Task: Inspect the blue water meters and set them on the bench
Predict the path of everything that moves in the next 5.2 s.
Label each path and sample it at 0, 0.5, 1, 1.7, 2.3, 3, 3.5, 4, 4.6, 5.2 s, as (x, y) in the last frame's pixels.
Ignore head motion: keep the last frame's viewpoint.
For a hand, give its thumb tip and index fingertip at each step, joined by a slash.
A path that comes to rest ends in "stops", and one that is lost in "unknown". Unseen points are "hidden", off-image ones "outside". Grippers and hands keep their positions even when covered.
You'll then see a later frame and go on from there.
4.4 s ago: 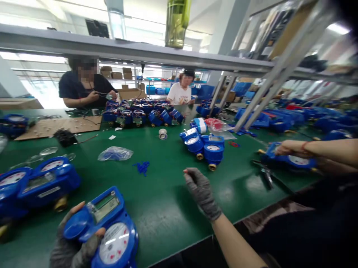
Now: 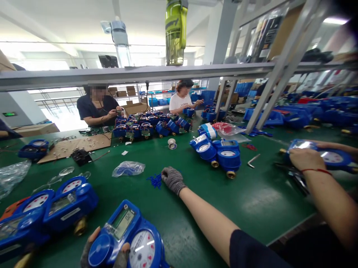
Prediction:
blue water meter with LCD and white dial: hidden (128, 239) (122, 246) (122, 243) (126, 248) (128, 249) (131, 241) (132, 243) (122, 246) (121, 243)
right hand: (164, 175)/(163, 175) (138, 237)/(138, 238) (122, 257)/(127, 264) (127, 257)/(125, 258) outside (163, 188)/(163, 188) (165, 191)/(165, 192) (167, 190)/(166, 189) (128, 246)/(127, 249) outside

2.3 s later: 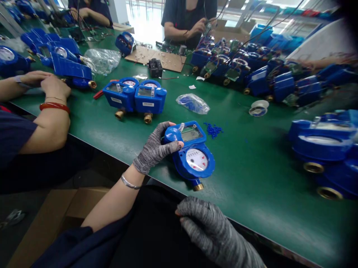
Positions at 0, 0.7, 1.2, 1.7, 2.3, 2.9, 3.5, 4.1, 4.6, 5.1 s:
left hand: (182, 144)/(175, 127) (180, 139)/(175, 125) (182, 137)/(173, 124) (183, 138)/(173, 124) (181, 138)/(176, 124) (180, 137)/(174, 124) (187, 132)/(180, 116) (186, 146)/(170, 127) (184, 145)/(171, 127) (182, 145)/(171, 127)
right hand: (189, 221)/(180, 212) (223, 139)/(221, 139) (222, 142)/(219, 143) (224, 143)/(222, 142) (195, 149)/(192, 150) (176, 157)/(174, 151) (235, 135)/(226, 134) (229, 141)/(227, 143) (230, 148)/(226, 147) (209, 144)/(205, 143)

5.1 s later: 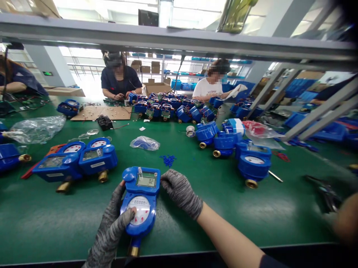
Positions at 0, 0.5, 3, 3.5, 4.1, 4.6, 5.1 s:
blue water meter with LCD and white dial: (141, 198) (142, 199) hidden (141, 196) (144, 204) stops
right hand: (163, 181)/(160, 182) (164, 190)/(160, 183) unknown

